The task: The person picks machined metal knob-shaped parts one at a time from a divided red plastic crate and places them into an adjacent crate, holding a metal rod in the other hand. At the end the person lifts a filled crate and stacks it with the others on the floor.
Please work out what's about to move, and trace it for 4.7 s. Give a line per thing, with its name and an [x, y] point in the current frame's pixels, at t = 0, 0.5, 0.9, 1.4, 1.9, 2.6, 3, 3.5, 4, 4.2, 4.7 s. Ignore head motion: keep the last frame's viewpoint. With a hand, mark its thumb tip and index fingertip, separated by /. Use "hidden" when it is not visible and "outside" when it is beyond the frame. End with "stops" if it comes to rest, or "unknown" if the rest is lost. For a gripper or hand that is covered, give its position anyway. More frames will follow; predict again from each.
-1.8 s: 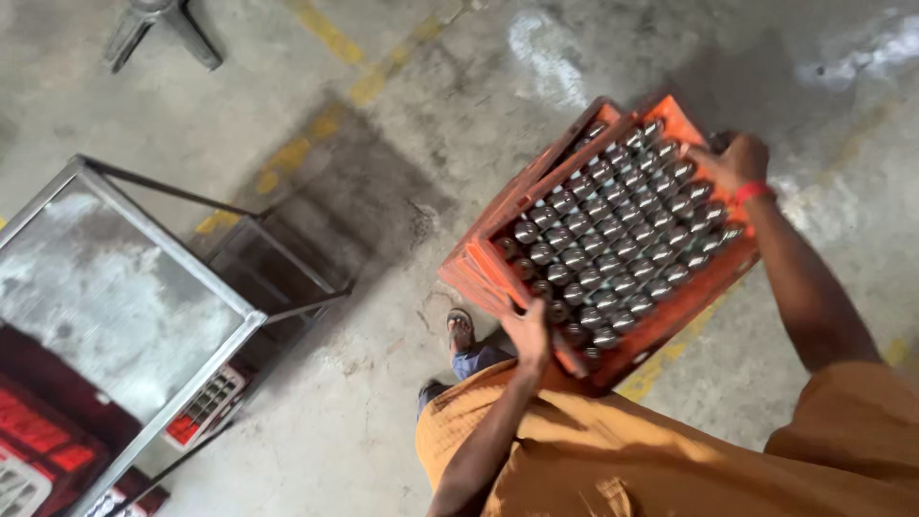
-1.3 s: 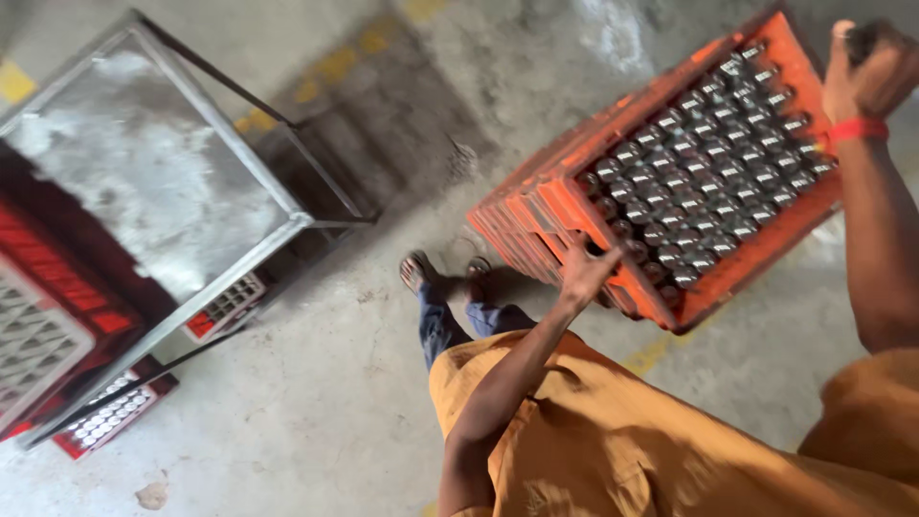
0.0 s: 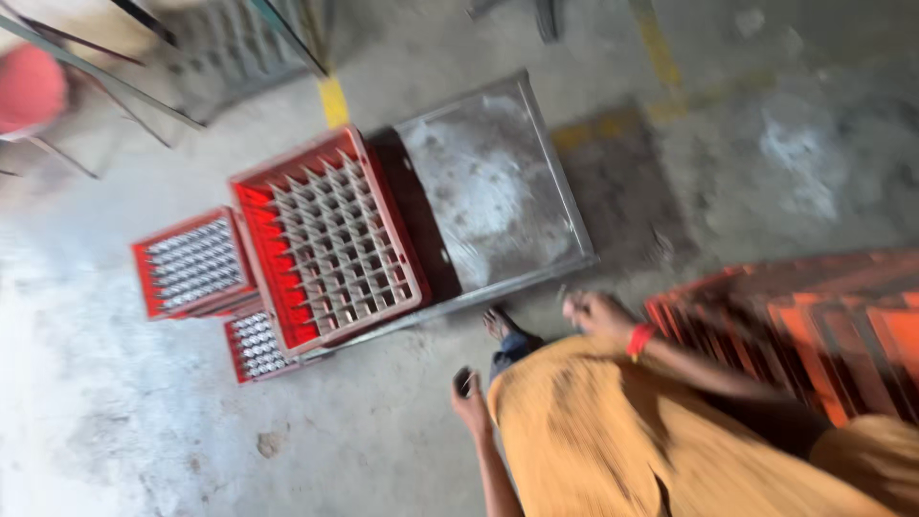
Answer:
empty red crate with dividers: [327, 241] [327, 241] [345, 232] [468, 190] [459, 196] stops
metal rod: [577, 304] [448, 236] [429, 239] [559, 199] [631, 207] hidden hidden hidden hidden [555, 152] [534, 163]
steel table: [431, 215] [431, 215] [431, 215] [431, 215] [431, 215] [369, 251] [363, 254] [365, 246] [370, 254] [195, 358] [195, 358]
left hand: [467, 363]/[463, 358] [486, 435]/[489, 438] [429, 389]/[433, 386] [446, 299]/[477, 290] [446, 313]/[477, 295] [486, 287]/[523, 266] [478, 297]/[511, 272] [461, 302]/[497, 282] [462, 299]/[500, 279] [483, 323]/[491, 328] [625, 363]/[637, 365]
right hand: [554, 307]/[557, 310] [419, 241]/[430, 226] [411, 253]/[436, 243] [536, 212]/[556, 209] [601, 195]/[594, 215] [538, 177]/[545, 196] [524, 189]/[535, 208] [516, 192]/[530, 209] [506, 192]/[522, 207] [521, 156]/[531, 169] [514, 191]/[522, 187]

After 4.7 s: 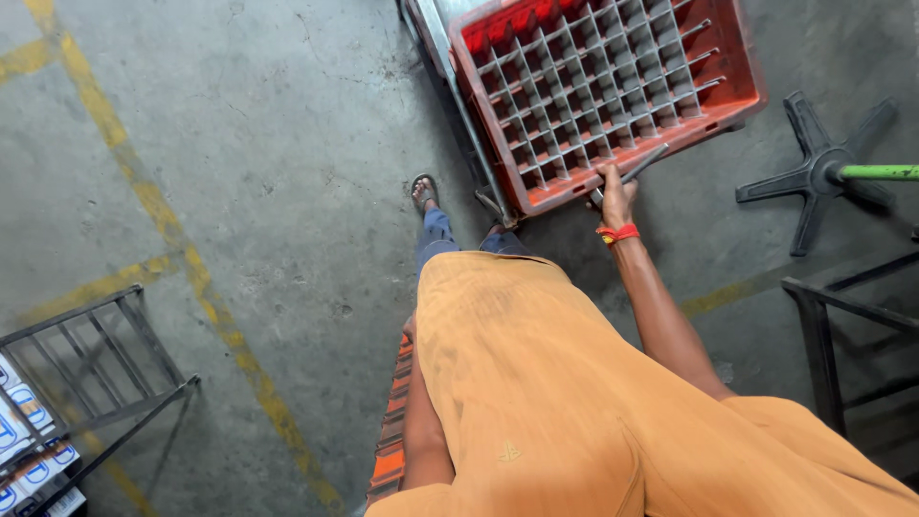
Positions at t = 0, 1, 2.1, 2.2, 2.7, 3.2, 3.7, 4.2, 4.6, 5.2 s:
metal rod: [632, 171] [489, 184] outside outside outside outside outside outside outside outside
left hand: [414, 279]/[413, 290] [263, 189]/[257, 197] outside outside outside outside outside outside outside outside
right hand: [600, 150]/[602, 160] [479, 183]/[475, 177] outside outside outside outside outside outside outside outside

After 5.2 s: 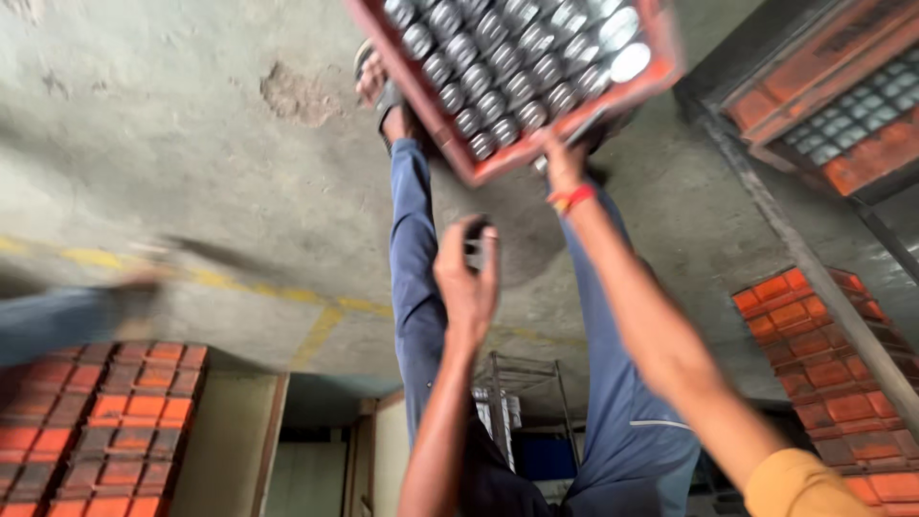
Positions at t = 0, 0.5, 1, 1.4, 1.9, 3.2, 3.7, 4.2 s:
red crate filled with metal knobs: [510, 60] [561, 94] [539, 219] outside outside outside outside outside
metal rod: [577, 134] [586, 241] [608, 305] [705, 469] outside outside [880, 435] hidden
left hand: [489, 229]/[480, 219] [466, 27]/outside [429, 115]/[390, 110] [342, 422]/[330, 372] outside unknown
right hand: [535, 123]/[554, 108] [562, 222]/[571, 226] [573, 290]/[570, 284] [667, 480]/[670, 455] outside outside [877, 441]/[849, 427] unknown

